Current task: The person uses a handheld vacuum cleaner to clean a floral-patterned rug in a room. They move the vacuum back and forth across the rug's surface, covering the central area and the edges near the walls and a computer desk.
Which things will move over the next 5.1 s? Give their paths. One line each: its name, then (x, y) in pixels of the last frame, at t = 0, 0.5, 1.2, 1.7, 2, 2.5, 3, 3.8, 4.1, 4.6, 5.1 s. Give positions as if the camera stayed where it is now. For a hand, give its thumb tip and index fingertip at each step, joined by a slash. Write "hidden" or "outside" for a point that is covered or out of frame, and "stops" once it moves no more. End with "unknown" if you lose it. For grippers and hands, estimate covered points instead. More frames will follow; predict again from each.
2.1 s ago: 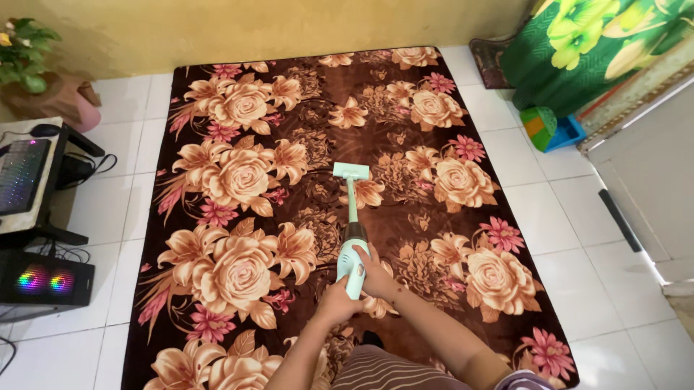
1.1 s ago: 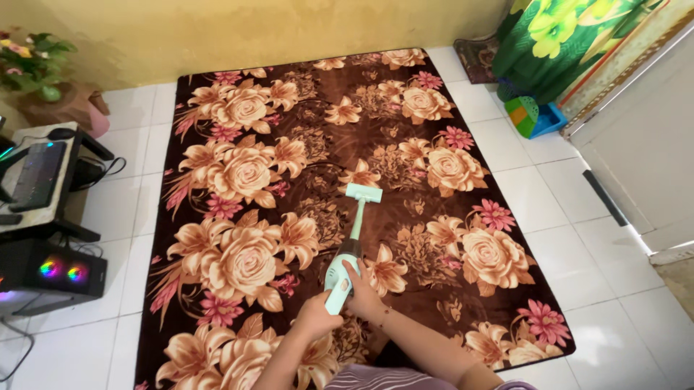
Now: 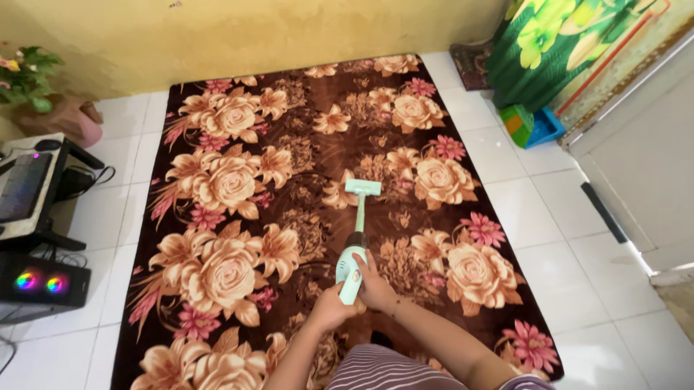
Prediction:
mint green handheld vacuum cleaner: (355, 247) (351, 300) (380, 231) (401, 225) (410, 262) (419, 314) (431, 260) (455, 242) (472, 285) (478, 311) (473, 248)
left hand: (358, 307)/(355, 291) (338, 383)/(338, 355) (387, 293)/(377, 267) (417, 288)/(395, 260) (424, 336)/(413, 311) outside/(418, 368) (447, 331)/(437, 307) (483, 311)/(465, 284) (505, 366)/(483, 336) outside/(489, 363) (501, 315)/(485, 290)
right hand: (360, 288)/(357, 255) (350, 343)/(352, 305) (384, 271)/(383, 242) (409, 271)/(404, 238) (418, 303)/(412, 269) (427, 355)/(419, 315) (433, 302)/(427, 269) (453, 280)/(450, 251) (471, 327)/(467, 288) (472, 348)/(472, 314) (474, 294)/(470, 259)

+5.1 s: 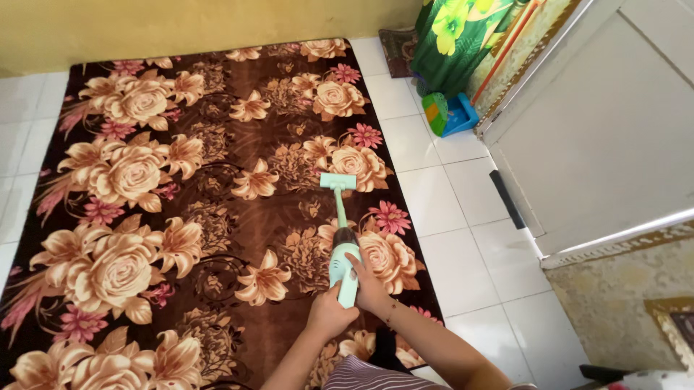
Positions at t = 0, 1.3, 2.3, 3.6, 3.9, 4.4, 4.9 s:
mint green handheld vacuum cleaner: (345, 245) (366, 306) (393, 239) (334, 335) (322, 309) (301, 296) (230, 322)
left hand: (353, 308)/(348, 285) (368, 388)/(365, 357) (403, 305)/(393, 276) outside (315, 381)/(312, 356) (291, 357)/(285, 337) outside/(216, 376)
right hand: (350, 289)/(347, 255) (366, 354)/(365, 319) (396, 282)/(391, 251) (329, 375)/(331, 332) (318, 343)/(318, 300) (291, 332)/(298, 286) (224, 360)/(229, 320)

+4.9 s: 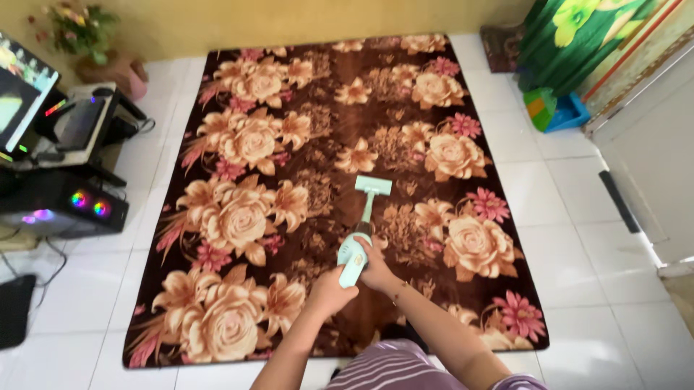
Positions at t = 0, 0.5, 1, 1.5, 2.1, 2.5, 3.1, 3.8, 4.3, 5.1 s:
mint green handheld vacuum cleaner: (360, 235) (344, 247) (348, 248) (354, 253) (346, 265) (343, 271) (331, 271) (334, 247) (353, 244) (386, 200)
left hand: (353, 287)/(351, 272) (337, 305)/(335, 287) (346, 311)/(341, 287) (353, 313)/(345, 288) (343, 332)/(336, 306) (337, 340)/(332, 312) (319, 335)/(318, 307) (324, 301)/(323, 282) (358, 283)/(357, 277) (399, 247)/(394, 232)
right hand: (348, 270)/(353, 238) (337, 283)/(342, 251) (346, 286)/(349, 254) (350, 290)/(352, 257) (344, 301)/(346, 269) (338, 307)/(339, 276) (326, 306)/(333, 271) (328, 285)/(335, 251) (347, 269)/(361, 231) (384, 233)/(392, 203)

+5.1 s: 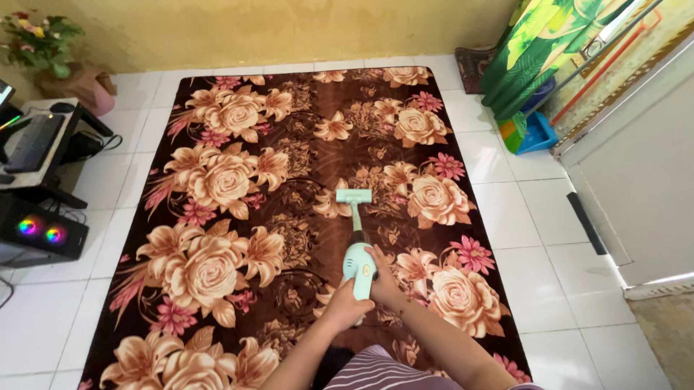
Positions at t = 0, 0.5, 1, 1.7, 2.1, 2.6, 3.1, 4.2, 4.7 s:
mint green handheld vacuum cleaner: (359, 247) (340, 174) (347, 139) (372, 87) (376, 67) (381, 38) (396, 17) outside (396, 5)
left hand: (371, 303)/(367, 284) (342, 212)/(341, 200) (345, 171)/(345, 161) (373, 115)/(371, 108) (376, 91)/(376, 86) (379, 62)/(379, 57) (400, 29)/(396, 32) (417, 4)/(413, 10) (405, 15)/(401, 20)
right hand: (357, 280)/(366, 248) (335, 205)/(347, 177) (341, 170)/(355, 146) (367, 112)/(378, 89) (370, 96)/(382, 74) (374, 62)/(385, 40) (391, 38)/(401, 18) (405, 20)/outside (394, 22)/(395, 5)

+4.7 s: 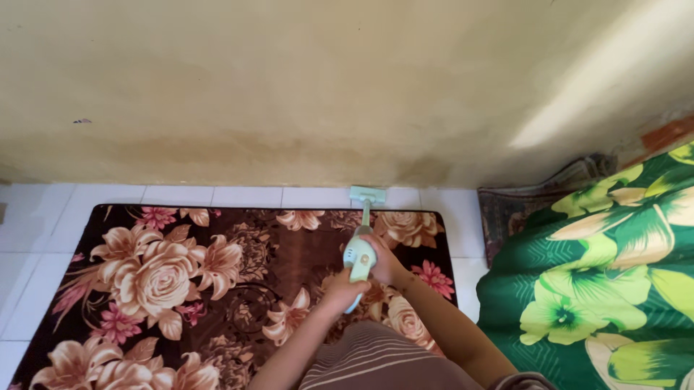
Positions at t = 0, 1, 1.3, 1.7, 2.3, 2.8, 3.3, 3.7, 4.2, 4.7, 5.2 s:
mint green handheld vacuum cleaner: (360, 245) (354, 239) (365, 252) (398, 262) (477, 254) (465, 238) (405, 217) (330, 210) (326, 230) (314, 246) (320, 233)
left hand: (369, 283)/(365, 276) (354, 285)/(357, 269) (368, 295)/(368, 280) (415, 308)/(411, 287) (493, 299)/(486, 277) (478, 275)/(474, 261) (405, 247)/(401, 241) (331, 238)/(327, 231) (326, 272)/(327, 253) (313, 286)/(314, 271) (330, 271)/(328, 257)
right hand: (357, 265)/(360, 236) (347, 264)/(356, 233) (358, 276)/(367, 242) (394, 274)/(395, 247) (469, 273)/(475, 243) (453, 257)/(462, 226) (396, 231)/(402, 208) (323, 227)/(326, 203) (323, 250)/(327, 228) (310, 263)/(313, 237) (318, 255)/(319, 229)

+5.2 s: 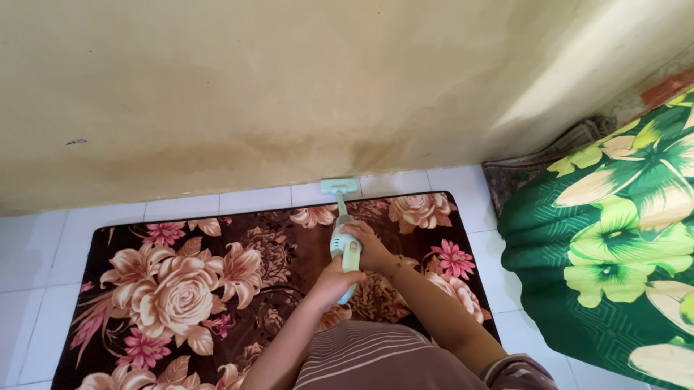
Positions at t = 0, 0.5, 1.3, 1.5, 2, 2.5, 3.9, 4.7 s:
mint green handheld vacuum cleaner: (345, 236) (348, 239) (367, 250) (388, 255) (425, 236) (440, 230) (420, 255) (425, 255)
left hand: (365, 274)/(357, 259) (367, 281)/(359, 265) (393, 298)/(381, 278) (416, 297)/(404, 278) (463, 274)/(446, 257) (475, 264)/(457, 247) (446, 296)/(433, 275) (453, 299)/(441, 279)
right hand: (343, 258)/(342, 232) (346, 260)/(343, 236) (369, 266)/(361, 244) (389, 270)/(380, 243) (427, 250)/(417, 224) (444, 246)/(430, 220) (415, 274)/(410, 244) (423, 278)/(416, 247)

